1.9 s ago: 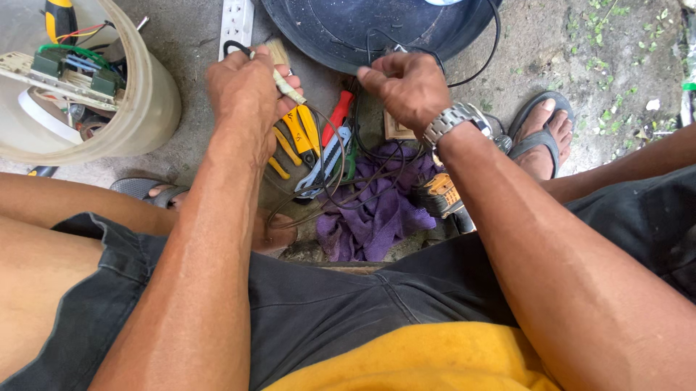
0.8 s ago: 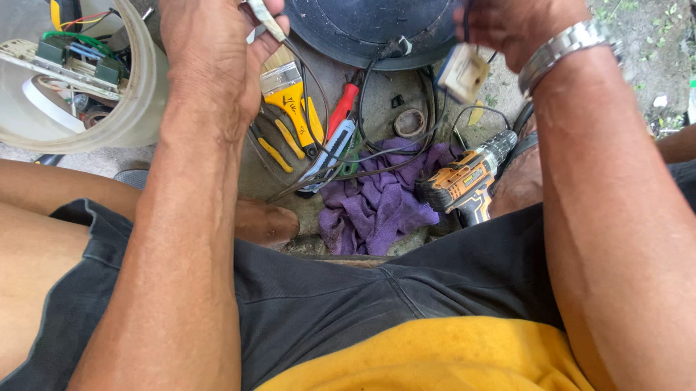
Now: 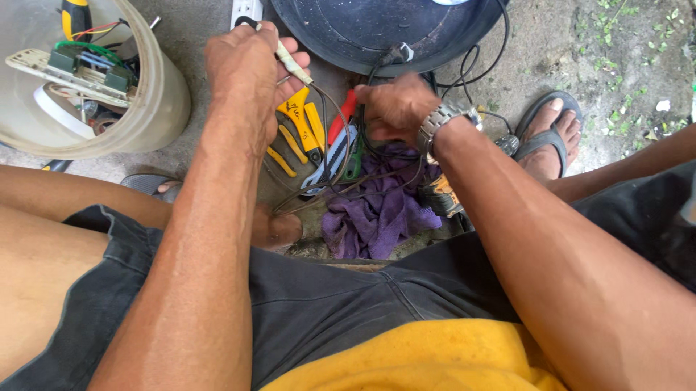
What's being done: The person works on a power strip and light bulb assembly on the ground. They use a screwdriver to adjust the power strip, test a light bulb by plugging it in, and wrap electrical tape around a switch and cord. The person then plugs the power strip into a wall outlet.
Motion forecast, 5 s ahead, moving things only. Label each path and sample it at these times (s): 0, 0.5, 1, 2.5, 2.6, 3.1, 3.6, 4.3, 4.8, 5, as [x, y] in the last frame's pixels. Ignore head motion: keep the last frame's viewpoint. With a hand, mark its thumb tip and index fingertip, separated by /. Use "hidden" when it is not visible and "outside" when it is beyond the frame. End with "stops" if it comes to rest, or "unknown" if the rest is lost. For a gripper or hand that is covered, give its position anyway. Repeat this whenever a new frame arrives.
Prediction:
black plug with white adapter: [400, 53] hidden hidden hidden hidden hidden [298, 46] [263, 49] [254, 77] [244, 42]
black cord with taped splice: [291, 63] [283, 71] hidden [319, 28] stops
left hand: [268, 26]/[281, 30] [270, 54]/[276, 59] [276, 61]/[269, 42] [298, 0]/outside outside/[285, 4] [291, 13]/[291, 25] [288, 70]/[284, 82] [256, 75]/[265, 80] [256, 90]/[250, 96] [248, 63]/[239, 66]
right hand: [361, 91]/[366, 105] outside/[360, 10] unknown

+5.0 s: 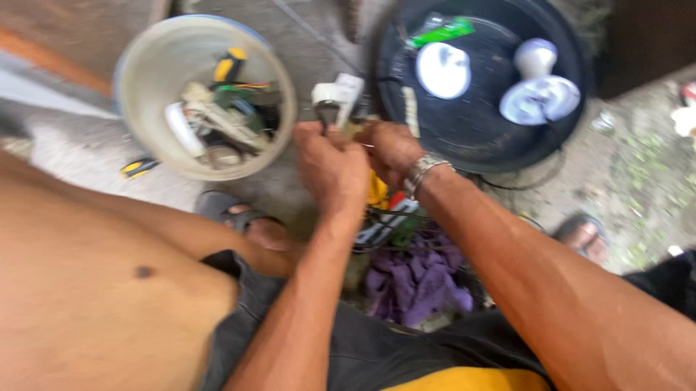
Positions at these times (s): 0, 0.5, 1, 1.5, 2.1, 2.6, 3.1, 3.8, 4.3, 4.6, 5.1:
white power strip: [346, 96] [346, 96] [311, 88] [278, 81] [346, 47] [506, 82] [536, 102] [525, 104] [517, 109] [520, 108] [511, 112]
black plug with white adapter: [326, 103] [298, 97] [274, 100] [280, 90] [294, 69] [457, 92] [486, 132] [477, 143] stops
left hand: [333, 129]/[323, 128] [310, 122]/[301, 126] [289, 121]/[283, 125] [296, 111]/[290, 116] [307, 95]/[298, 99] [437, 111]/[421, 103] [467, 141]/[449, 139] [458, 144]/[440, 147] [461, 144]/[443, 149] [459, 143]/[443, 145] [455, 142]/[436, 143]
right hand: [361, 132]/[358, 134] [320, 125]/[311, 137] [314, 151]/[310, 162] [327, 139]/[318, 152] [374, 56]/[337, 71] [518, 91]/[476, 87] [549, 109]/[513, 99] [536, 117]/[504, 108] [532, 119]/[498, 112] [530, 120]/[500, 112] [523, 119]/[491, 117]

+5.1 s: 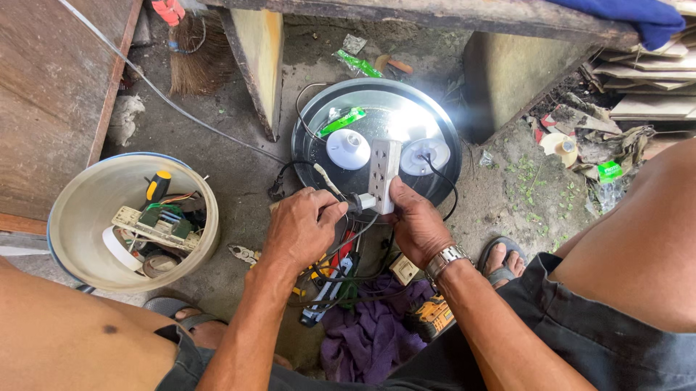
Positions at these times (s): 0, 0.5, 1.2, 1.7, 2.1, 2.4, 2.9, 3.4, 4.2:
white power strip: [383, 176] [385, 174] [400, 161] [396, 162] [351, 187] [314, 212] [243, 206] stops
black plug with white adapter: [361, 202] [349, 198] [364, 195] [362, 192] [300, 157] [271, 202] [267, 213] [276, 211] [282, 209]
left hand: [343, 205]/[334, 208] [329, 202]/[322, 203] [346, 200]/[337, 202] [345, 196]/[337, 199] [289, 175]/[285, 183] [270, 214]/[276, 223] [266, 226]/[271, 232] [280, 225]/[266, 216] [348, 190]/[350, 199]
right hand: [395, 179]/[377, 180] [400, 179]/[384, 177] [413, 166]/[394, 165] [409, 168]/[390, 168] [368, 192]/[345, 202] [323, 216]/[305, 222] [316, 214]/[299, 222] [335, 211]/[323, 210] [365, 202]/[359, 214]

